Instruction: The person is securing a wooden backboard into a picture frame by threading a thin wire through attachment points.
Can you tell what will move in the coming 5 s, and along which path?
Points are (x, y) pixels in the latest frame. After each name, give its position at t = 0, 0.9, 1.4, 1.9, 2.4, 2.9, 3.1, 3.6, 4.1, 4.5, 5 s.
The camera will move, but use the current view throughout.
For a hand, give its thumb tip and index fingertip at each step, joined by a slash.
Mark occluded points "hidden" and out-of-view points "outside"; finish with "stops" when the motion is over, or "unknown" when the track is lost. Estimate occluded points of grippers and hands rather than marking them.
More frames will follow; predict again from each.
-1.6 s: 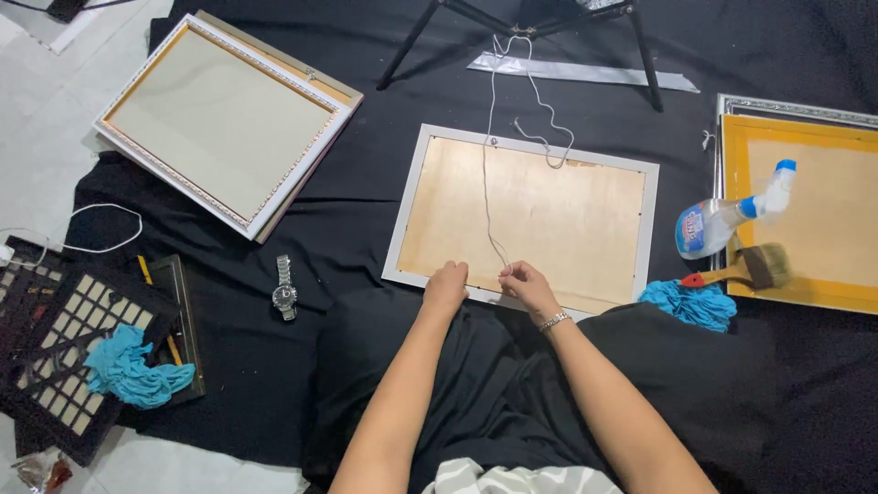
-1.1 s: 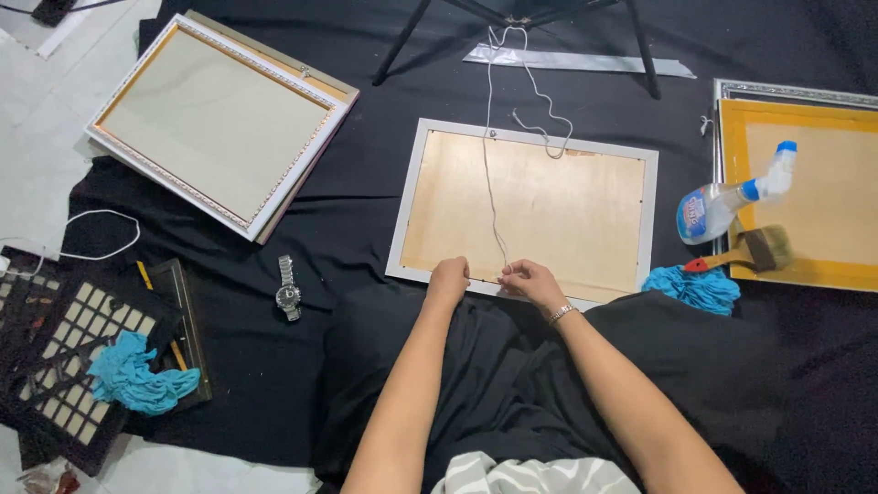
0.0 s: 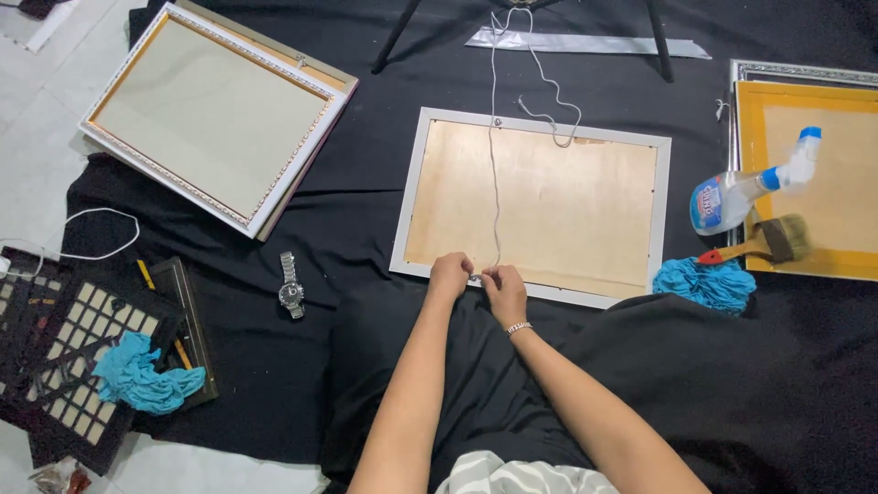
thin white string: (494, 172) (494, 171) (496, 172) (492, 179) (486, 181) (486, 176) (477, 184) (487, 211) (491, 219) (488, 223) (496, 219)
left hand: (462, 272)/(470, 272) (461, 272)/(468, 273) (468, 271)/(464, 272) (459, 248)/(456, 247) (464, 250)/(463, 256) (475, 244)/(478, 248) (461, 256)/(464, 254) (466, 263)/(466, 260) (484, 289)/(472, 275) (485, 281)/(472, 273) (485, 282)/(477, 278)
right hand: (481, 277)/(486, 274) (479, 277)/(481, 274) (474, 279)/(479, 273) (550, 280)/(548, 274) (567, 256)/(565, 246) (471, 270)/(463, 271) (511, 234)/(500, 233) (603, 212)/(596, 200) (649, 201)/(690, 169) (543, 248)/(538, 227) (494, 277)/(487, 247)

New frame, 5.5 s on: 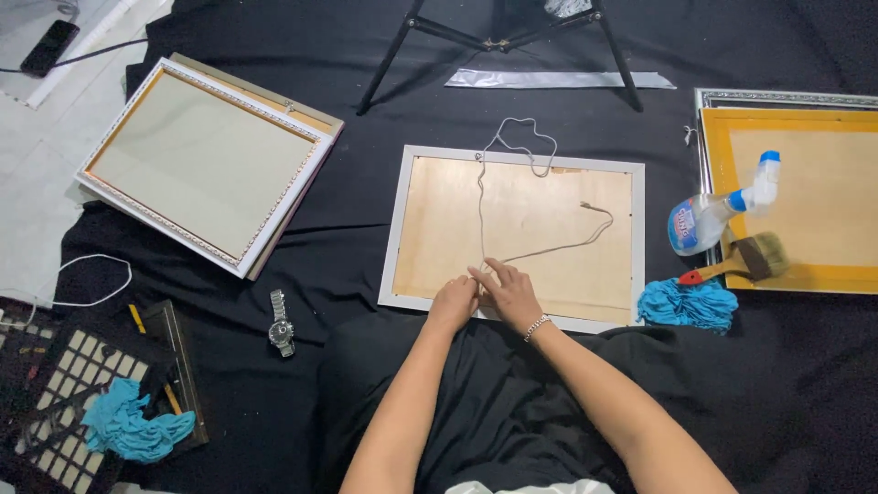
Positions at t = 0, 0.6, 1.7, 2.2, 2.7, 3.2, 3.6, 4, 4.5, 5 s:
thin white string: (481, 233) (481, 237) (486, 234) (473, 236) (468, 231) (470, 230) (468, 229) (467, 229) (468, 222) (473, 222)
left hand: (477, 298)/(473, 293) (469, 288)/(462, 285) (479, 285)/(476, 280) (455, 284)/(453, 280) (458, 279)/(459, 275) (462, 273)/(465, 267) (467, 273)/(465, 267) (467, 273)/(465, 269) (467, 274)/(467, 273) (461, 268)/(458, 268)
right hand: (483, 292)/(469, 269) (482, 293)/(485, 287) (493, 269)/(495, 266) (495, 286)/(492, 275) (463, 273)/(463, 265) (465, 276)/(468, 268) (473, 265)/(473, 262) (475, 265)/(475, 265) (469, 243)/(468, 240) (488, 246)/(488, 236)

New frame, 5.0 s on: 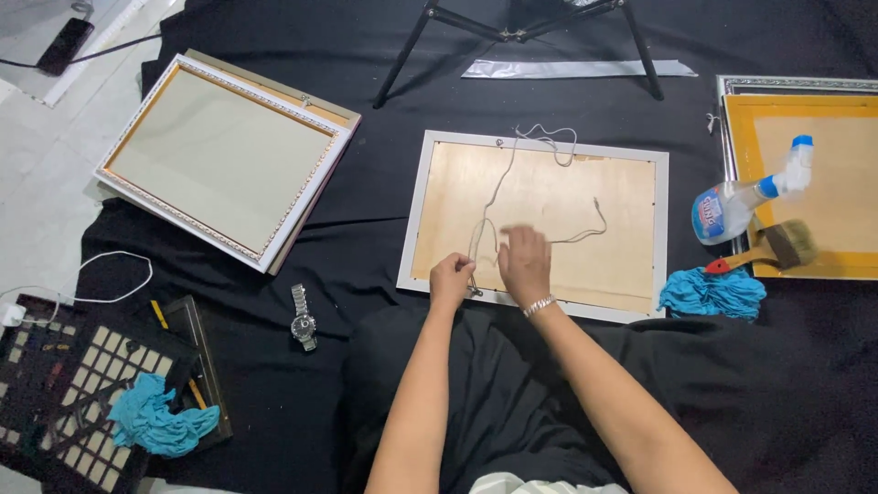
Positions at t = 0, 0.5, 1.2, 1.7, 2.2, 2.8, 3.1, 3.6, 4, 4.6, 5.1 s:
right hand: (502, 244)/(502, 234) (492, 296)/(486, 272) (478, 257)/(480, 254) (491, 274)/(491, 274) (484, 282)/(486, 280) (527, 256)/(521, 245) (484, 272)/(482, 268) (482, 274)/(483, 271) (480, 276)/(482, 273) (475, 288)/(477, 276) (472, 291)/(482, 274)

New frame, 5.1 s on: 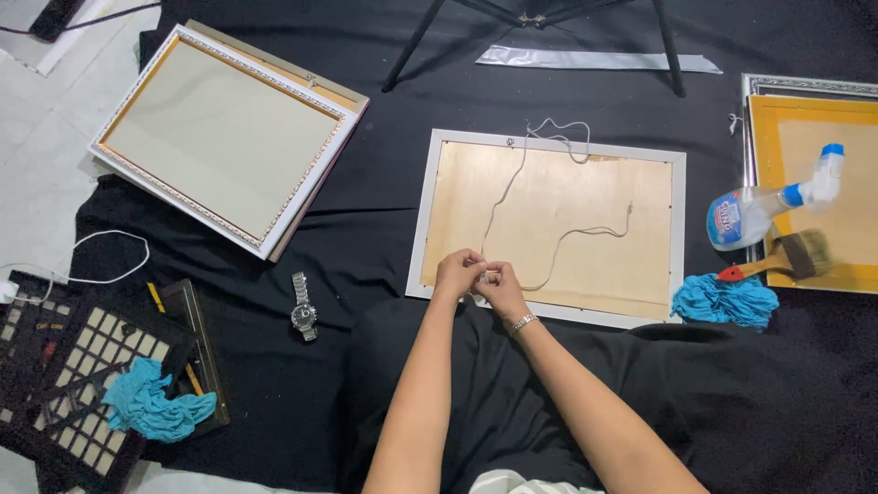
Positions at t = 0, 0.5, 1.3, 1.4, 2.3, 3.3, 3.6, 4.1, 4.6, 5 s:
right hand: (476, 285)/(486, 268) (490, 283)/(492, 281) (543, 240)/(542, 254) (548, 236)/(548, 250) (582, 236)/(604, 215) (487, 267)/(487, 267) (485, 267)/(489, 267) (487, 270)/(492, 270) (487, 276)/(485, 273) (470, 280)/(475, 276)

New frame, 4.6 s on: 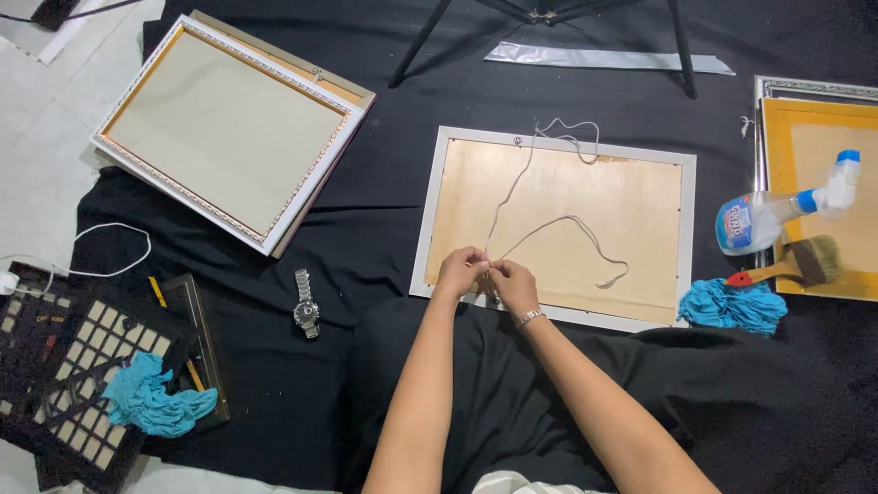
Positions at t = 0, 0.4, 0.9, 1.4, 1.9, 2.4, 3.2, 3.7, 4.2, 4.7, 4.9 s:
right hand: (491, 274)/(490, 271) (474, 278)/(479, 274) (476, 278)/(484, 277) (482, 273)/(494, 271) (488, 277)/(493, 277) (493, 272)/(490, 274) (596, 223)/(595, 239) (510, 267)/(508, 257) (488, 271)/(495, 269) stops

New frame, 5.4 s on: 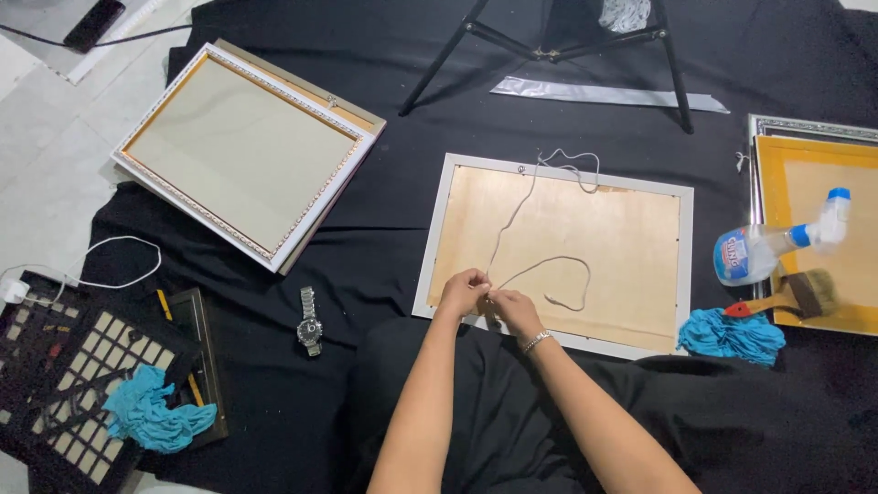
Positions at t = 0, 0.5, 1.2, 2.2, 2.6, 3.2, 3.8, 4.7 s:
right hand: (487, 294)/(489, 297) (472, 305)/(480, 305) (489, 295)/(488, 296) (472, 305)/(482, 304) (474, 302)/(484, 307) (487, 303)/(486, 300) (495, 298)/(493, 297) (582, 250)/(576, 261)

